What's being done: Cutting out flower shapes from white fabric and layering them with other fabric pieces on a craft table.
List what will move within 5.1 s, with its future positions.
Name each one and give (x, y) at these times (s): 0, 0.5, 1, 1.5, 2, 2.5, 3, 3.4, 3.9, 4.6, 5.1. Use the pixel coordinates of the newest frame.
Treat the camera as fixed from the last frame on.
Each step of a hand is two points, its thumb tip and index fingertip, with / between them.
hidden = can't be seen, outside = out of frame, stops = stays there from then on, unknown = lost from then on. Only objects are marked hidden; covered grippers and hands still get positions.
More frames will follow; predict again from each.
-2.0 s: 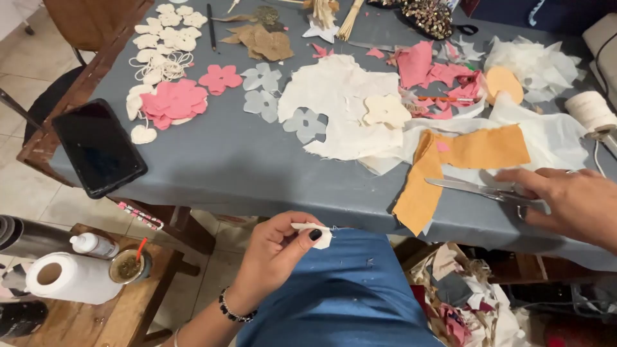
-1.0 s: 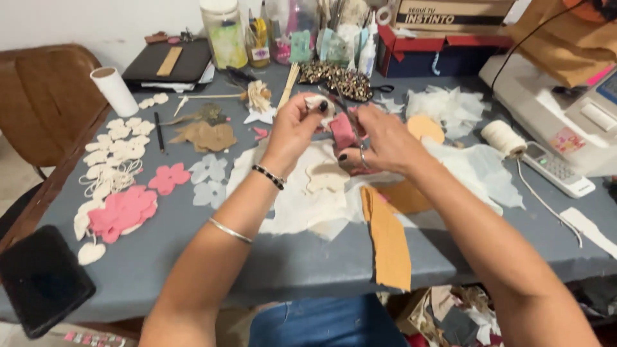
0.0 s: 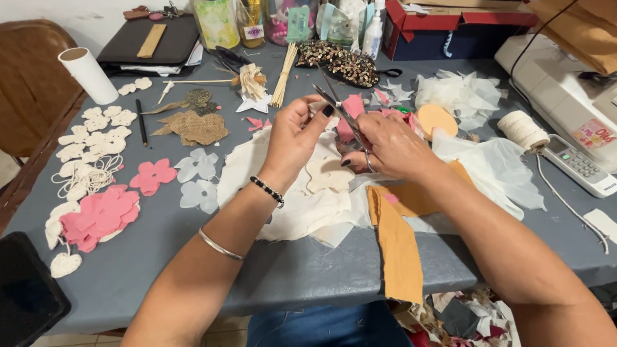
metal scissors: (346, 118) (344, 121) (376, 117) hidden hidden hidden hidden hidden (357, 124) stops
white fabric flower: (320, 110) (317, 111) (325, 113) (355, 125) (354, 125) (357, 125) (348, 131) (355, 129) (162, 179) (102, 223) (102, 223)
large white fabric sheet: (294, 198) (294, 198) (294, 198) (294, 198) (294, 198) (294, 198) (294, 198) (294, 198) (294, 198) (294, 198) (291, 174)
left hand: (327, 109)/(329, 99) (322, 105)/(325, 99) (313, 102)/(318, 92) (340, 126)/(348, 114) (338, 125)/(345, 124) (349, 147)/(346, 133) (339, 126)/(338, 119) (347, 131)/(350, 128) (147, 180)/(146, 187) (83, 193)/(53, 161) (256, 161)/(234, 139)
right hand: (343, 162)/(362, 139) (341, 162)/(360, 148) (395, 153)/(397, 118) (365, 131)/(363, 110) (366, 123)/(370, 108) (377, 117)/(381, 104) (362, 129)/(372, 105) (361, 146)/(370, 111) (355, 145)/(356, 127) (357, 139)/(358, 127) (341, 170)/(337, 154)

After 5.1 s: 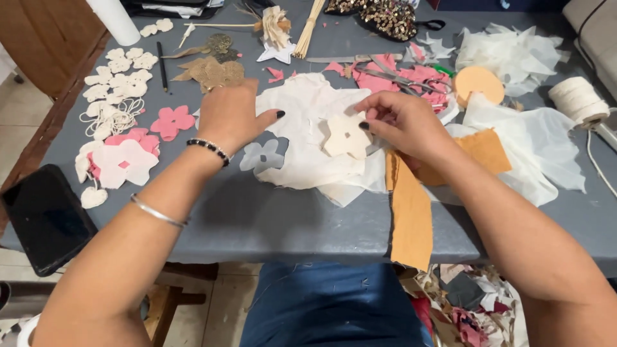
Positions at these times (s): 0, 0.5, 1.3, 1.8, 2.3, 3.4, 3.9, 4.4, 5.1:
cream flower template: (347, 136) (409, 40) (363, 93) (354, 181) (321, 314) (342, 293) (350, 289) (353, 286) (355, 281)
large white fabric sheet: (308, 130) (322, 85) (341, 25) (332, 114) (293, 251) (314, 244) (319, 243) (316, 241) (326, 241)
left hand: (273, 114)/(253, 88) (256, 39)/(266, 33) outside (306, 315)/(351, 250) (300, 320)/(300, 300) (306, 337)/(310, 312) (309, 323)/(313, 307) (316, 324)/(311, 295) (327, 329)/(327, 318)
right hand: (363, 129)/(359, 112) (435, 49)/(437, 47) (394, 91)/(404, 92) (391, 183)/(402, 162) (343, 314)/(350, 305) (360, 300)/(370, 300) (362, 295)/(371, 297) (363, 293)/(373, 298) (365, 289)/(375, 294)

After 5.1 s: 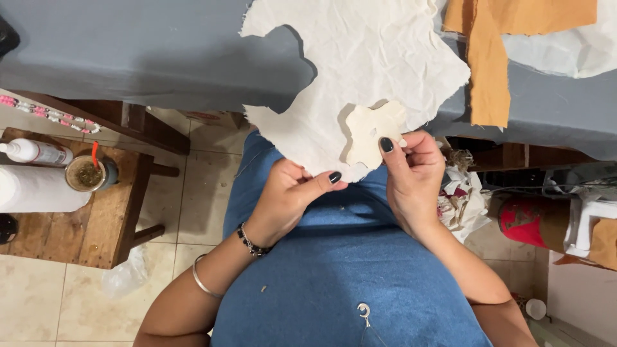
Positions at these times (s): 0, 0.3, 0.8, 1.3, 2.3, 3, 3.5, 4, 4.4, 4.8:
metal scissors: hidden hidden hidden hidden hidden outside outside (435, 47) (394, 191) (372, 170)
cream flower template: (374, 132) (357, 142) (368, 129) (344, 144) (336, 145) (315, 150) (327, 141) (328, 133) (345, 116) (341, 113)
large white fabric sheet: (362, 69) (353, 69) (354, 69) (353, 67) (347, 54) (345, 69) (350, 55) (336, 48) (335, 41) (311, 46)
sheer white fabric: (559, 48) (559, 48) (559, 48) (559, 48) (559, 48) (605, 15) (580, 21) stops
left hand: (340, 176)/(340, 166) (337, 174)/(334, 173) (330, 175)/(331, 185) (323, 180)/(319, 198) (329, 150)/(322, 126) (312, 157)/(305, 128) (320, 147)/(324, 127) (317, 140)/(312, 147) (336, 125)/(330, 129) (330, 133)/(325, 114)
right hand: (387, 139)/(396, 145) (371, 148)/(385, 149) (384, 142)/(390, 148) (361, 156)/(375, 157) (369, 150)/(392, 151) outside outside (537, 221)/(530, 151) (402, 258)/(399, 216) (365, 238)/(361, 195)

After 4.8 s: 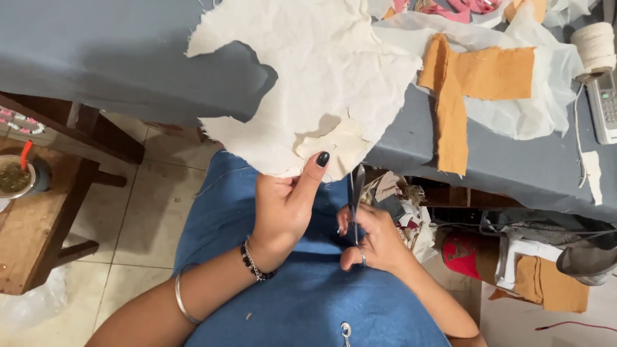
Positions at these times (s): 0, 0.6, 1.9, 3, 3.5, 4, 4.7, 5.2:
metal scissors: (354, 204) (348, 199) (341, 193) (325, 176) (350, 129) (362, 102) (344, 84) (325, 65)
cream flower template: (334, 148) (338, 154) (291, 164) (266, 159) (264, 121) (263, 79) (236, 67) (228, 78)
large white fabric sheet: (313, 82) (314, 84) (296, 84) (302, 77) (317, 44) (316, 18) (295, 15) (299, 16)
left hand: (322, 166)/(317, 147) (328, 161)/(322, 126) (284, 169)/(271, 149) (249, 164)/(208, 188) (241, 125)/(188, 136) (241, 82)/(190, 78) (210, 62)/(212, 67) (205, 72)/(205, 76)
right hand: (343, 271)/(339, 227) (337, 257)/(327, 215) (343, 253)/(343, 223) (351, 235)/(356, 220) (382, 184)/(398, 164) (384, 159)/(403, 140) (380, 150)/(385, 124) (360, 128)/(368, 94)

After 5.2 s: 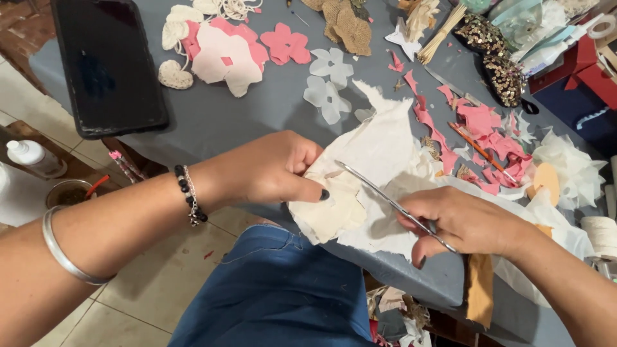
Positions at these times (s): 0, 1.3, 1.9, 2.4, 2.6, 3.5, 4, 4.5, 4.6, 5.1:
metal scissors: (395, 205) (368, 191) (462, 146) (615, 153) (591, 157) (565, 168) (576, 168) (581, 164) (577, 164) (590, 168)
cream flower template: (331, 203) (322, 204) (394, 181) (530, 164) (505, 164) (491, 177) (505, 178) (503, 180) (502, 185) (496, 168)
large white fabric sheet: (381, 164) (378, 175) (396, 201) stops
small white fabric piece: hidden hidden (396, 173) (538, 158) (510, 161) (493, 170) (506, 173) (502, 176) (501, 180) (496, 166)
left hand: (315, 194)/(314, 197) (310, 197)/(318, 164) (379, 163)/(394, 137) (563, 146)/(561, 151) (516, 140)/(520, 148) (470, 151)/(483, 140) (516, 171)/(532, 111) (479, 172)/(511, 144) (491, 190)/(526, 145) (502, 165)/(510, 153)
right hand: (413, 261)/(420, 233) (385, 249)/(400, 216) (437, 214)/(429, 159) (536, 157)/(549, 148) (518, 165)/(533, 155) (497, 182)/(514, 168) (510, 176)/(526, 163) (510, 176)/(524, 159) (512, 181)/(518, 166) (520, 179)/(524, 162)

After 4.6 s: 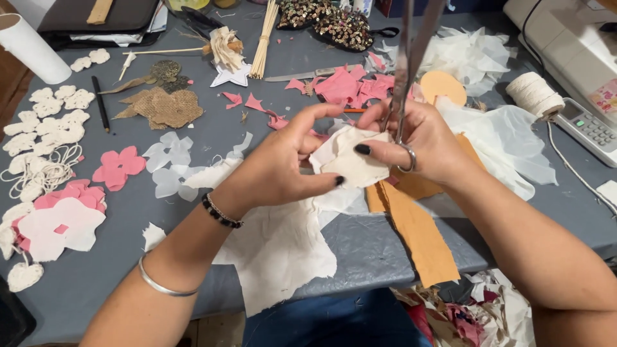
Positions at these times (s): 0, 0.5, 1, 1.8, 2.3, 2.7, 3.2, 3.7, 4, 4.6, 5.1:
metal scissors: (400, 92) (415, 85) (419, 76) (394, 88) (427, 81) (345, 137) (346, 133) (347, 130) (347, 130) (352, 121) (363, 121)
cream flower template: (353, 159) (339, 146) (347, 143) (338, 130) (311, 103) (297, 85) (291, 86) (285, 84) (294, 89) (312, 104) (299, 102)
small white fabric piece: (349, 156) (338, 144) (347, 142) (338, 130) (312, 106) (296, 89) (291, 91) (286, 89) (295, 94) (313, 108) (299, 106)
left hand: (338, 177)/(341, 112) (333, 147)/(339, 125) (330, 155)/(339, 114) (326, 143)/(345, 133) (317, 129)/(321, 103) (314, 116)/(307, 84) (310, 116)/(304, 81) (305, 113)/(296, 78) (313, 120)/(303, 84) (324, 136)/(317, 96) (314, 116)/(312, 96)
right hand: (362, 148)/(360, 128) (369, 139)/(365, 118) (371, 128)/(372, 110) (352, 139)/(364, 139) (368, 130)/(365, 113) (339, 205)/(336, 169) (338, 200)/(345, 175) (339, 197)/(353, 178) (340, 199)/(350, 182) (343, 189)/(353, 183) (358, 192)/(377, 176)

